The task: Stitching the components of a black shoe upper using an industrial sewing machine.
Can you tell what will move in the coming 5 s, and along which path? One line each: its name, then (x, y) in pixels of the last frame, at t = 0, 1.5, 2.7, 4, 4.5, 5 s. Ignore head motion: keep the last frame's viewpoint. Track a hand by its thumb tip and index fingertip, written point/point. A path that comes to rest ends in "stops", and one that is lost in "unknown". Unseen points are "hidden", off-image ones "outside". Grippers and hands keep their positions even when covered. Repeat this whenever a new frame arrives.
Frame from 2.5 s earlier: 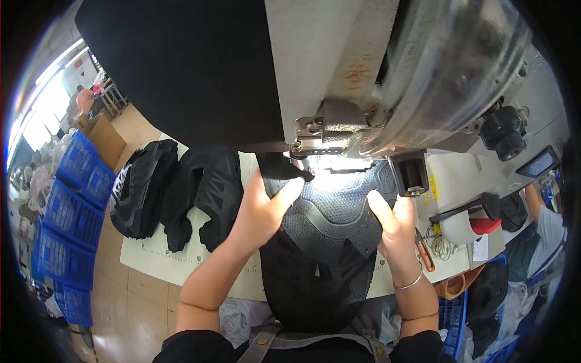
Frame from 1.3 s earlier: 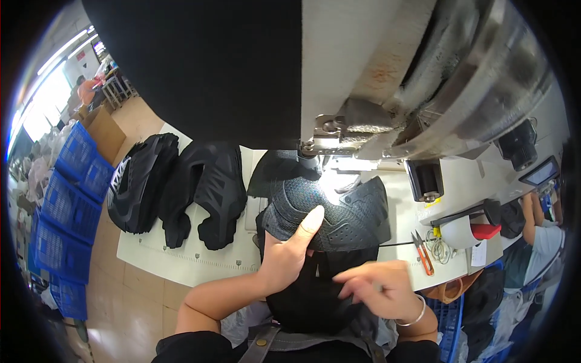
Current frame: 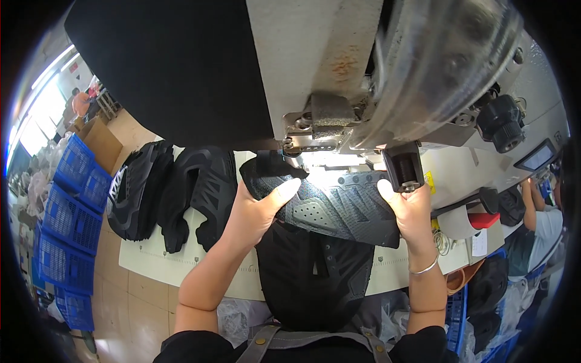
black shoe upper: (327, 201) (307, 216) (259, 179) (202, 188) stops
black shoe upper: (316, 272) (316, 272) (316, 272) (314, 256) (319, 251) (305, 249)
left hand: (296, 183)/(295, 170) (280, 231)/(284, 230) (249, 136)/(248, 129) (293, 252)/(271, 208) (279, 264)/(267, 264) (281, 239)/(288, 222)
right hand: (382, 183)/(378, 167) (380, 247)/(383, 227) (374, 152)/(370, 151) (362, 237)/(370, 212) (398, 198)/(395, 207) (403, 184)/(391, 189)

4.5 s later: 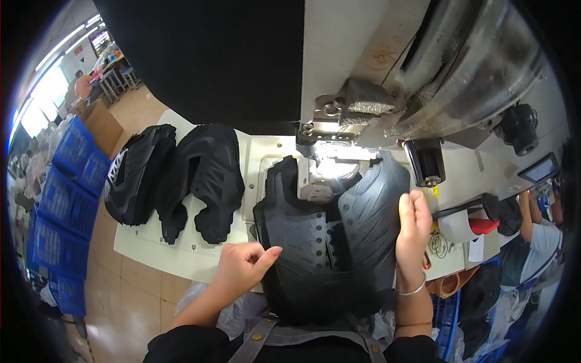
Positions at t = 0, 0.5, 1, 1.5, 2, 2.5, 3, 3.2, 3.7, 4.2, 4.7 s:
black shoe upper: (327, 245) (320, 240) (316, 225) (326, 218) (327, 216) (330, 200) (329, 190) (327, 191) (333, 194) (327, 197) (335, 195)
left hand: (278, 256)/(265, 256) (283, 231)/(290, 214) (274, 201)/(283, 183) (282, 193)/(292, 182) (296, 215)/(287, 189) (295, 180)/(294, 160) (291, 144)/(298, 136) (283, 154)/(292, 145) (324, 216)/(328, 224) (314, 200)/(318, 204) (308, 189)/(311, 188)
right hand: (402, 196)/(398, 205) (407, 183)/(395, 187) (410, 189)/(399, 183) (382, 205)/(382, 184) (378, 228)/(384, 203) (375, 201)/(373, 187) (356, 195)/(355, 193) (351, 203)/(348, 205) (333, 239)/(324, 245) (390, 178)/(388, 163) (387, 176)/(383, 160)

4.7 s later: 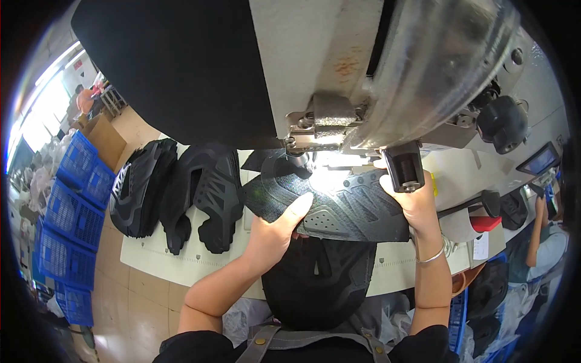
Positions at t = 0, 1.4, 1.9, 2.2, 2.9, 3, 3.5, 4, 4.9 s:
black shoe upper: (327, 201) (322, 219) (316, 218) (313, 204) (294, 179) (286, 180) (199, 172) (204, 177) (206, 189)
left hand: (304, 196)/(308, 195) (317, 244)/(320, 239) (280, 231)/(282, 226) (276, 207)/(277, 203) (275, 160)/(276, 160) (269, 154)/(266, 155) (175, 194)/(172, 188) (162, 194)/(161, 174) (270, 235)/(251, 202)
right hand: (384, 180)/(379, 163) (393, 209)/(401, 185) (379, 246)/(382, 223) (383, 229)/(384, 206) (382, 188)/(380, 173) (379, 180)/(376, 165) (369, 197)/(372, 182) (361, 213)/(370, 204) (544, 176)/(544, 165)

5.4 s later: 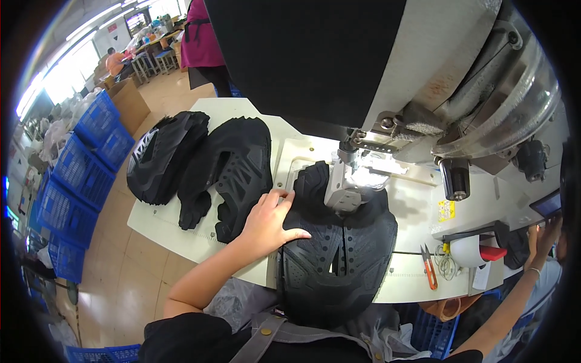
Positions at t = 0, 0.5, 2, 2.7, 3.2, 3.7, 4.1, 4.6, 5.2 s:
black shoe upper: (336, 254) (336, 254) (316, 225) (324, 231) (325, 230) (326, 222) (329, 210) (331, 198) (329, 201)
left hand: (307, 236)/(290, 194) (292, 231)/(278, 200) (289, 217)/(298, 210) (296, 217)/(303, 214) (298, 218)/(304, 223) (300, 215)/(302, 223) (301, 190)/(304, 199) (297, 163)/(305, 167) (330, 283)/(336, 256)

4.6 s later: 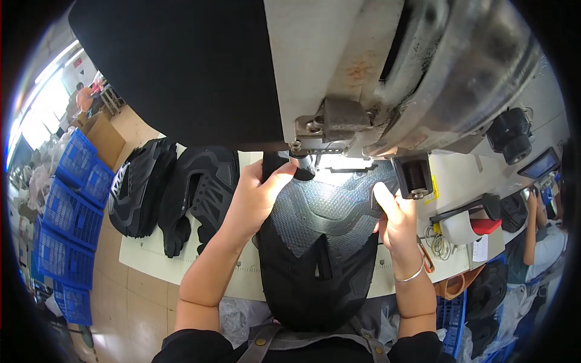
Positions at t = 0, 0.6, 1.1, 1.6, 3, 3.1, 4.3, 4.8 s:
black shoe upper: (329, 198) (326, 201) (317, 204) (328, 207) (320, 226) (319, 227) (330, 222) (318, 222)
left hand: (290, 166)/(298, 168) (344, 284)/(341, 256) (307, 203)/(309, 204) (306, 196)/(307, 190) (315, 230)/(321, 229) (314, 230)/(320, 232) (299, 237)/(304, 235) (281, 230)/(283, 228)
right hand: (378, 185)/(373, 184) (369, 215)/(359, 222) (395, 245)/(381, 242) (391, 188)/(389, 175) (373, 228)/(374, 210) (384, 213)/(386, 196) (389, 224)/(382, 219) (394, 219)/(384, 214)

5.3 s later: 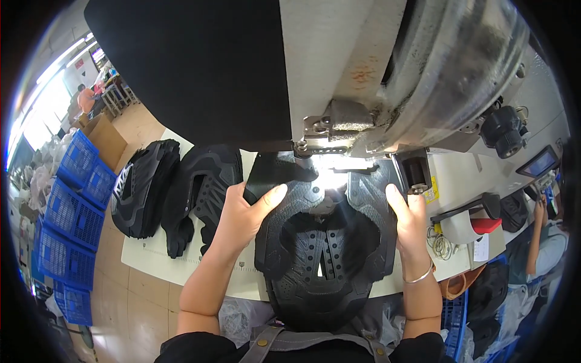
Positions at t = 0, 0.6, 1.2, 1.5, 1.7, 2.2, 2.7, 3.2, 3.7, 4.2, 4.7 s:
black shoe upper: (304, 195) (276, 184) (212, 191) stops
black shoe upper: (320, 263) (320, 263) (320, 263) (320, 263) (320, 263) (322, 256) (327, 252) (326, 229) (329, 226) (331, 208) (333, 202)
left hand: (282, 187)/(285, 187) (271, 139)/(269, 126) (177, 190)/(170, 174) (280, 246)/(263, 201) (298, 262)/(277, 210) (298, 262)/(276, 210) (295, 259)/(305, 258) (290, 224)/(300, 205) (300, 227)/(304, 211) (299, 192)/(296, 176) (289, 165)/(295, 155)
right hand: (391, 186)/(381, 181) (383, 157)/(377, 158) (366, 215)/(373, 198) (364, 214)/(372, 204) (367, 219)/(374, 210) (359, 246)/(364, 228) (378, 244)/(365, 227) (383, 209)/(370, 199) (382, 236)/(380, 219) (378, 204)/(374, 196) (365, 204)/(360, 200)

